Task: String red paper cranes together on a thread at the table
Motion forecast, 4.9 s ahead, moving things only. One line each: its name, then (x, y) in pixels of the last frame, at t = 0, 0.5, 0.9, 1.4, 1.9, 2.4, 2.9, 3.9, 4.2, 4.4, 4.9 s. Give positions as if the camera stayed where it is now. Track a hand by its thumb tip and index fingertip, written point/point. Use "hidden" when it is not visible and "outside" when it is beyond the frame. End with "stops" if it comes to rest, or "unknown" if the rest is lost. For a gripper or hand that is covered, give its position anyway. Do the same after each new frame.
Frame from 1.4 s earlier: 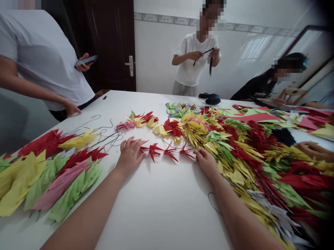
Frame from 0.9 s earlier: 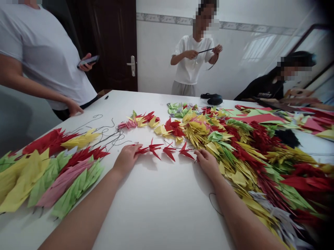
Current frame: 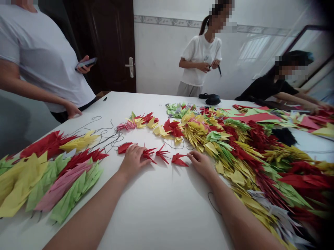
string of red paper cranes: (156, 155) (154, 156) (155, 156) (155, 157) (154, 157) (153, 157) (152, 156) (148, 157) stops
left hand: (150, 159)/(147, 150) (140, 159)/(145, 158) (142, 159)/(146, 157) (144, 159)/(146, 156) (145, 156)/(145, 157) (143, 157)/(144, 157) (142, 155)/(143, 156) (144, 155)/(145, 157) stops
right hand: (187, 154)/(188, 158) (187, 155)/(188, 158) (187, 155)/(188, 158) (187, 155)/(188, 158) (187, 155)/(188, 159) (187, 155)/(188, 159) (187, 155)/(188, 158) (152, 157)/(151, 158) (148, 158)/(151, 160) (150, 157)/(150, 160) (152, 155)/(153, 159)

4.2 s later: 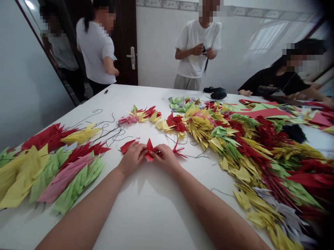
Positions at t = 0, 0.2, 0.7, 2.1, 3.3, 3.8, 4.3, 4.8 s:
left hand: (147, 150)/(148, 151) (146, 150)/(147, 151) (147, 148)/(147, 150) (147, 152)/(148, 155) (147, 152)/(148, 152) (147, 151)/(149, 154) (146, 152)/(148, 153) (150, 158)/(151, 152)
right hand: (151, 153)/(153, 155) (152, 152)/(153, 155) (154, 150)/(156, 154) (152, 154)/(149, 155) (151, 154)/(149, 155) stops

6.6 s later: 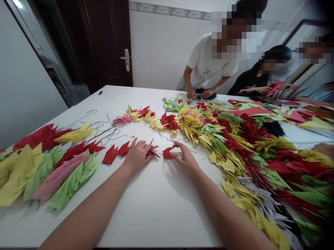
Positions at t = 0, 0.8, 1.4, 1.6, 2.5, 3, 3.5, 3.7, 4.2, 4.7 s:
string of red paper cranes: (149, 151) (142, 153) (144, 153) (143, 154) (139, 152) (136, 151) (149, 153) (149, 152) (151, 153) (141, 155)
left hand: (154, 155)/(152, 148) (165, 161)/(163, 147) (166, 162)/(161, 158) (163, 161)/(162, 161) (161, 159)/(164, 156) (160, 155)/(158, 142) (128, 156)/(125, 145) (127, 155)/(127, 148) (132, 156)/(130, 146) (124, 154)/(130, 145)
right hand: (171, 153)/(173, 143) (173, 157)/(170, 153) (170, 157)/(166, 152) (169, 159)/(169, 160) (176, 152)/(177, 155) (184, 145)/(186, 148) (194, 139)/(196, 143) (196, 138)/(199, 143) (200, 139)/(200, 141) (137, 162)/(135, 151)

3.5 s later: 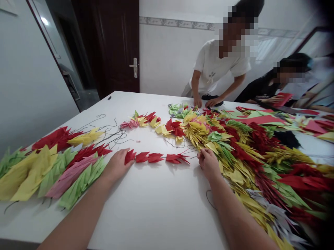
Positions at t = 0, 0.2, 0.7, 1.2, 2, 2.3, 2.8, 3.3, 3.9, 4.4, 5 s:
string of red paper cranes: (154, 158) (154, 157) (156, 158) (146, 159) (149, 164) (149, 161) (151, 146) (148, 145) (148, 146) (152, 146) (150, 148)
left hand: (133, 160)/(131, 149) (132, 158)/(133, 151) (137, 160)/(136, 150) (130, 158)/(136, 149) (130, 156)/(135, 149) (132, 155)/(135, 150) (135, 142)/(136, 138) (133, 143)/(135, 141) (134, 144)/(137, 141) (138, 142)/(139, 139) (136, 144)/(137, 142)
right hand: (200, 146)/(202, 151) (202, 146)/(205, 151) (206, 147)/(206, 149) (143, 166)/(141, 156) (144, 170)/(143, 167) (148, 161)/(147, 160) (151, 144)/(150, 145) (150, 144)/(148, 144) (147, 151)/(142, 144) (154, 143)/(154, 134) (152, 144)/(155, 145)

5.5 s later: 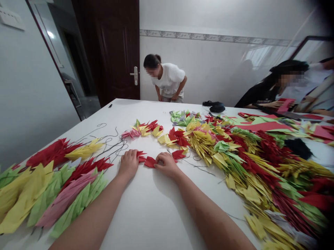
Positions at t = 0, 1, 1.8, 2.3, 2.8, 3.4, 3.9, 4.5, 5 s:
string of red paper cranes: (150, 161) (150, 158) (150, 157) (149, 159) (148, 158) (145, 158) (145, 157) (141, 157) (143, 159)
left hand: (138, 156)/(137, 153) (139, 155)/(140, 153) (140, 159)/(142, 155) (149, 163)/(147, 153) (149, 161)/(146, 154) (149, 163)/(142, 156) (147, 158)/(146, 156) (135, 158)/(140, 152) (152, 159)/(151, 151)
right hand: (155, 165)/(157, 164) (156, 154)/(159, 156) (155, 156)/(156, 156) (153, 158)/(154, 157) (156, 162)/(153, 154) (165, 155)/(162, 151) (164, 158)/(160, 155) (172, 146)/(170, 145) (172, 149)/(177, 156)

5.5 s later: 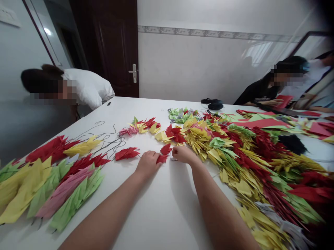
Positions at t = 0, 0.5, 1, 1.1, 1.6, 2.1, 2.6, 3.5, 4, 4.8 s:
left hand: (161, 163)/(160, 157) (155, 161)/(155, 155) (147, 156)/(148, 155) (149, 156)/(151, 150) (164, 163)/(161, 155) (160, 162)/(159, 153) (156, 160)/(154, 152) (134, 155)/(138, 151) stops
right hand: (175, 155)/(173, 156) (170, 155)/(169, 157) (180, 154)/(178, 154) (178, 153)/(177, 154) (167, 153)/(168, 153) (186, 156)/(191, 157) (154, 148)/(154, 148) (150, 162)/(149, 160) (152, 156)/(151, 156) (152, 158)/(150, 158)

